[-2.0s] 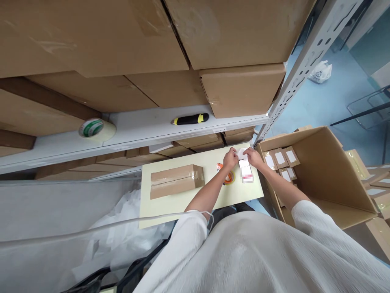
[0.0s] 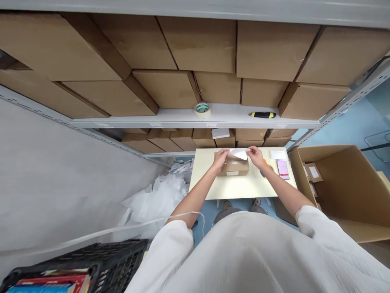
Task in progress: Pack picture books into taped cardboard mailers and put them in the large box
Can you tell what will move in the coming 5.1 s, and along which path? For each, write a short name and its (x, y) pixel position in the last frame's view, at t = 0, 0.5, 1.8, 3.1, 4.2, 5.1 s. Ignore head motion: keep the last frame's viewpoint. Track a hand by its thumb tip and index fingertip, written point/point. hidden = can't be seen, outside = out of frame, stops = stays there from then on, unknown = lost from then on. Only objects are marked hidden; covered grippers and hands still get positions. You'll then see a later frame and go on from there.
small taped cardboard mailer: (233, 165) (233, 165) (230, 162) (272, 161) (341, 193) (327, 191)
white adhesive label: (238, 154) (233, 159) (231, 160) (272, 161) (341, 192) (328, 191)
left hand: (228, 150)/(230, 152) (224, 160)/(224, 160) (223, 165)/(229, 159) (261, 167)/(260, 154) (329, 184)/(339, 179) (320, 182)/(327, 180)
right hand: (247, 151)/(248, 151) (241, 156)/(241, 155) (229, 169)/(231, 159) (277, 176)/(293, 162) (339, 208)/(365, 203) (330, 202)/(342, 196)

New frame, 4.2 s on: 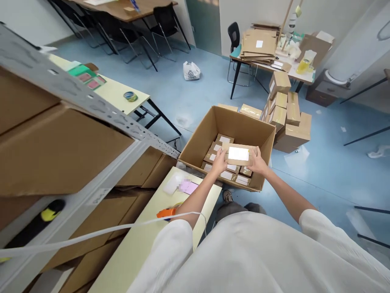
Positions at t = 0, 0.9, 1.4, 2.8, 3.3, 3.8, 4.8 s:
small taped cardboard mailer: (239, 155) (239, 149) (241, 141) (238, 149) stops
white adhesive label: (238, 154) (239, 149) (241, 141) (238, 148) stops
left hand: (226, 162)/(227, 150) (229, 152)/(231, 144) (232, 144)/(233, 138) (233, 154)/(235, 151) (233, 157)/(235, 154) (234, 152)/(237, 149) (229, 175)/(230, 166)
right hand: (246, 169)/(251, 148) (245, 158)/(246, 144) (245, 149)/(247, 138) (236, 158)/(239, 154) (243, 165)/(247, 160) unknown

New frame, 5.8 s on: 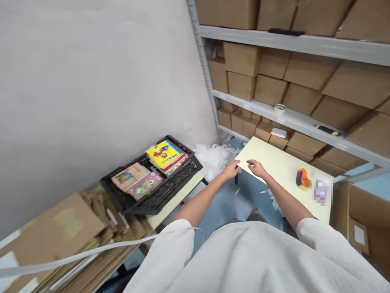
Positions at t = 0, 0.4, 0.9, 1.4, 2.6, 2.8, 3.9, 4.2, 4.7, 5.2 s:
small pink picture book: (129, 176) (129, 176) (129, 176) (125, 178) (137, 154) (161, 147) (256, 149) (254, 150) stops
left hand: (238, 168)/(242, 163) (211, 165)/(212, 158) (167, 182)/(167, 175) (127, 187)/(130, 180) (134, 162)/(142, 156) (153, 154)/(160, 150) (250, 150)/(251, 152) (251, 152)/(252, 154) (247, 156)/(252, 155) (247, 160)/(251, 157)
right hand: (249, 165)/(245, 163) (219, 158)/(215, 158) (182, 169)/(176, 171) (144, 177)/(138, 178) (150, 155)/(149, 155) (170, 147)/(169, 147) (261, 152)/(260, 152) (262, 153)/(260, 152) (255, 159)/(255, 157) (255, 156)/(258, 155)

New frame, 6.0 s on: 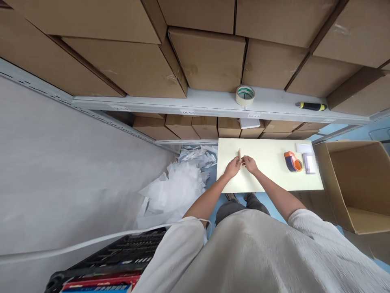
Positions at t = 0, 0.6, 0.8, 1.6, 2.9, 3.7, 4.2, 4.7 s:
small pink picture book: (239, 157) (232, 161) (235, 161) (233, 160) (225, 148) stops
black and yellow utility knife: (312, 107) (312, 107) (312, 107) (312, 107) (312, 107) (312, 107) (311, 107) (319, 151)
left hand: (239, 162)/(239, 157) (230, 171)/(230, 163) (231, 171)/(233, 163) (227, 166)/(229, 160) (222, 166)/(226, 154) (261, 165)/(264, 158) (271, 172)/(272, 166) (277, 174)/(279, 168)
right hand: (244, 156)/(242, 160) (240, 164)/(237, 161) (241, 165)/(240, 162) (240, 166)/(237, 165) (234, 165)/(228, 155) (313, 115)/(311, 106) (312, 111)/(309, 105) (315, 154)/(316, 152)

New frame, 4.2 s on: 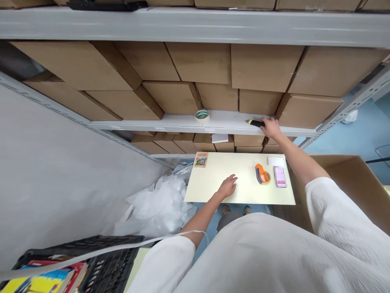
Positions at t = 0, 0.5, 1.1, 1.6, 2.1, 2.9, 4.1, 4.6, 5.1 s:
black and yellow utility knife: (258, 124) (276, 164) (273, 178) (273, 179) (273, 181) (274, 184) stops
white foam wrapping sheet: hidden hidden hidden hidden hidden hidden hidden (160, 209) (141, 213)
left hand: (234, 185)/(238, 179) (241, 187)/(246, 182) (243, 192)/(247, 188) (243, 192)/(247, 188) (240, 188)/(244, 182) (185, 236)/(187, 223) (170, 209)/(168, 204) (174, 207)/(172, 204) (162, 206)/(160, 200)
right hand: (261, 127)/(260, 123) (276, 167)/(278, 165) (272, 183)/(274, 181) (274, 184)/(274, 183) (265, 176)/(264, 175) (203, 205)/(204, 203) (175, 196)/(174, 197) (180, 196)/(173, 198) (155, 190)/(153, 191)

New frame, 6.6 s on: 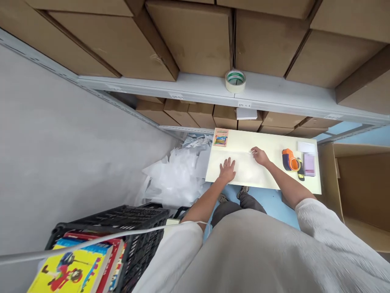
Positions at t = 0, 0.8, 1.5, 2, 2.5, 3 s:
small pink picture book: (221, 138) (221, 138) (221, 139) (232, 142) (241, 163) (241, 165)
white foam wrapping sheet: (236, 166) (230, 166) (225, 167) (225, 167) (225, 167) (233, 166)
left hand: (234, 172)/(234, 161) (226, 159)/(226, 151) (219, 150)/(221, 142) (225, 150)/(227, 144) (238, 172)/(240, 165) (239, 177)/(242, 168)
right hand: (255, 154)/(251, 151) (242, 159)/(240, 156) (226, 147)/(227, 142) (234, 148)/(236, 148) (244, 169)/(244, 168) (259, 169)/(261, 167)

